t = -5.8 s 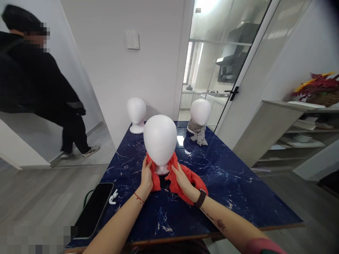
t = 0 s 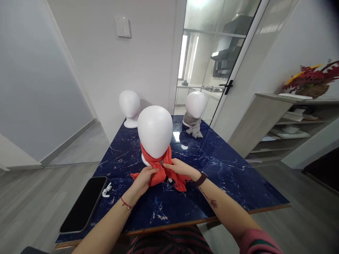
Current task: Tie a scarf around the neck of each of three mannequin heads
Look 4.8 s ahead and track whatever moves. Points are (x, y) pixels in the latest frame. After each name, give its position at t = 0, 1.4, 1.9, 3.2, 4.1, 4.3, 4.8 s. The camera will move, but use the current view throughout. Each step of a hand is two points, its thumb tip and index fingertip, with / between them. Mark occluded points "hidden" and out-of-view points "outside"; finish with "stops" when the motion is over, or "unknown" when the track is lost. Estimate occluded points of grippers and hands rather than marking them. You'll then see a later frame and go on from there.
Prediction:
coral scarf: (160, 169) (165, 175) (160, 168) (166, 168) (164, 167) (163, 167) (164, 164)
left hand: (161, 169)/(162, 168) (163, 179)/(165, 176) (158, 178)/(158, 168) (156, 176)/(163, 160) (161, 173)/(163, 160) (159, 173)/(162, 160) (158, 172)/(163, 159)
right hand: (163, 165)/(165, 169) (162, 172)/(158, 169) (164, 165)/(162, 165) (165, 167)/(167, 165) (164, 162)/(161, 162) (162, 164)/(163, 165) (164, 159)/(164, 162)

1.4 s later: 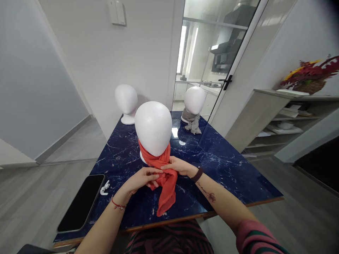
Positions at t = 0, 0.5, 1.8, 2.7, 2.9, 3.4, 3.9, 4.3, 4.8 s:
coral scarf: (164, 172) (159, 165) (165, 164) (164, 164) (162, 163) (163, 161) (160, 163) stops
left hand: (162, 176)/(164, 173) (157, 175)/(157, 165) (155, 173)/(163, 157) (160, 170)/(162, 157) (158, 169)/(161, 157) (157, 169)/(162, 156) (158, 167)/(146, 163) (159, 170)/(156, 171) (154, 177)/(154, 172)
right hand: (161, 169)/(157, 166) (163, 162)/(161, 162) (164, 164)/(166, 161) (163, 159)/(160, 159) (161, 161)/(162, 162) (164, 156)/(163, 159) (163, 156)/(167, 168) stops

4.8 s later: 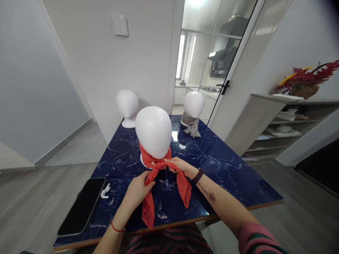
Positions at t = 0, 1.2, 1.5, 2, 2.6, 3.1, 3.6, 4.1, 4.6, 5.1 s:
white mannequin head: (154, 132) (154, 132) (154, 132) (154, 132) (154, 132) (154, 130) (214, 124) (217, 121) stops
coral scarf: (159, 166) (163, 170) (162, 170) (163, 167) (160, 164) (163, 161) (209, 151) (217, 143) (216, 143) (214, 142)
left hand: (154, 180)/(155, 175) (161, 174)/(164, 181) (152, 173)/(157, 176) (141, 145)/(140, 149) (140, 151)/(137, 149) (146, 150)/(144, 144) (200, 144)/(195, 136) (209, 140)/(202, 133) (209, 140)/(200, 132) (198, 148)/(191, 139)
right hand: (164, 159)/(165, 169) (160, 170)/(161, 177) (158, 176)/(166, 176) (170, 144)/(169, 142) (173, 152)/(170, 148) (160, 165)/(165, 144) (207, 153)/(210, 143) (215, 147)/(216, 138) stops

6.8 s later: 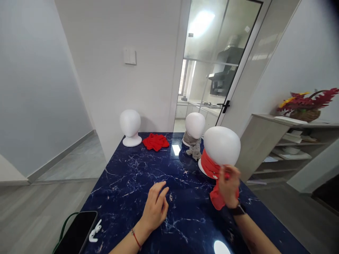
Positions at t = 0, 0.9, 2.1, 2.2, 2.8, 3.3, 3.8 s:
bright red scarf: (156, 142) (158, 143) (162, 176) (163, 178) (162, 175) (161, 176) (158, 175)
left hand: (163, 198)/(170, 187) (164, 202)/(170, 196) (140, 165)/(143, 161) (138, 164)/(140, 159) (132, 152)/(134, 148) (129, 149)/(133, 149) (149, 158)/(151, 154)

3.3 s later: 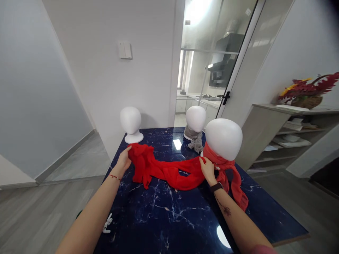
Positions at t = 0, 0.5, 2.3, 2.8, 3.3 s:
bright red scarf: (165, 171) (163, 169) (170, 168) (187, 163) (190, 164)
white mannequin head: (131, 121) (131, 121) hidden (139, 122) (153, 154)
left hand: (132, 147)/(136, 146) (153, 153)/(154, 150) unknown
right hand: (200, 158)/(199, 160) (181, 169)/(181, 160) (171, 183)/(169, 175) (191, 166)/(190, 160) (192, 157)/(194, 153)

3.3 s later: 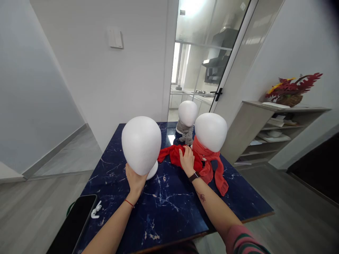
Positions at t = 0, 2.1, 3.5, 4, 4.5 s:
bright red scarf: (177, 155) (169, 196) (165, 114) (174, 167) (172, 168)
left hand: (149, 168)/(133, 158) (142, 192)/(148, 189) (62, 133)/(74, 146) (114, 134)/(117, 128) unknown
right hand: (180, 150)/(183, 146) (205, 202)/(204, 205) (206, 100)/(195, 113) (169, 118)/(165, 118) (161, 164)/(158, 167)

